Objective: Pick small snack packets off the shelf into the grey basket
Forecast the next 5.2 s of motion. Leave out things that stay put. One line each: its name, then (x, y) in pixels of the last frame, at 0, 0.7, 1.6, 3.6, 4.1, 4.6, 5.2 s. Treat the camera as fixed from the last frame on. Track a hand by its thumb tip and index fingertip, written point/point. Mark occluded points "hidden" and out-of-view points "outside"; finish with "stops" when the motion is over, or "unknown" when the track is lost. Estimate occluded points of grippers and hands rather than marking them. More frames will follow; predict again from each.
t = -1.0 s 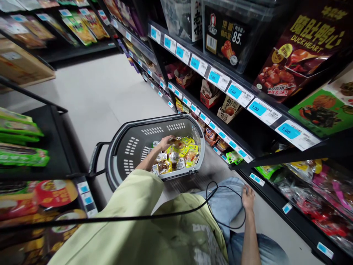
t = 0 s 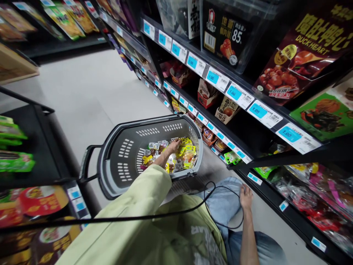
bunch of yellow-topped snack packets: (180, 145) (170, 137) (175, 147) (183, 146) (180, 142) (184, 128) (246, 153)
left hand: (179, 149)/(182, 141) (168, 139)/(166, 134) (174, 144)/(171, 146) (186, 152)/(184, 149) (186, 151)/(184, 147) (195, 135)/(189, 129) (251, 156)/(246, 145)

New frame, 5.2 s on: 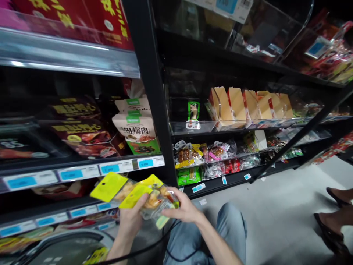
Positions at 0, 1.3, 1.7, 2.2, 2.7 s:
bunch of yellow-topped snack packets: (138, 196) (161, 199) (163, 196) (162, 201) (168, 199)
left hand: (147, 192)/(143, 186) (143, 193)/(155, 188) (163, 198)/(161, 195) unknown
right hand: (161, 213)/(162, 190) (169, 207)/(169, 196) (167, 205)/(170, 194) (166, 213)/(170, 196) (170, 207)/(174, 196)

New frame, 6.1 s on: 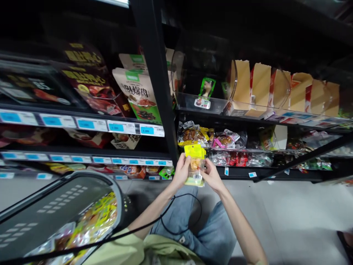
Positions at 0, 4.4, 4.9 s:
right hand: (196, 170)/(198, 162) (222, 188)/(224, 187) (222, 187)/(224, 186)

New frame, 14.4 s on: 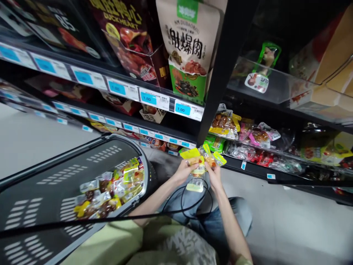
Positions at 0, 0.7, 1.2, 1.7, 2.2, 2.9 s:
bunch of yellow and clear snack packets: (201, 163) (194, 179) (191, 173) (206, 167) (205, 173) (209, 174)
left hand: (202, 166)/(201, 160) (185, 192)/(185, 177) (187, 177)/(186, 168) (209, 166)/(205, 160) (209, 166)/(208, 162) (207, 167)/(212, 168)
right hand: (205, 162)/(205, 158) (204, 174)/(203, 173) (199, 179)/(201, 172) (211, 174)/(210, 171) (207, 175)/(208, 171) (209, 174)/(209, 168)

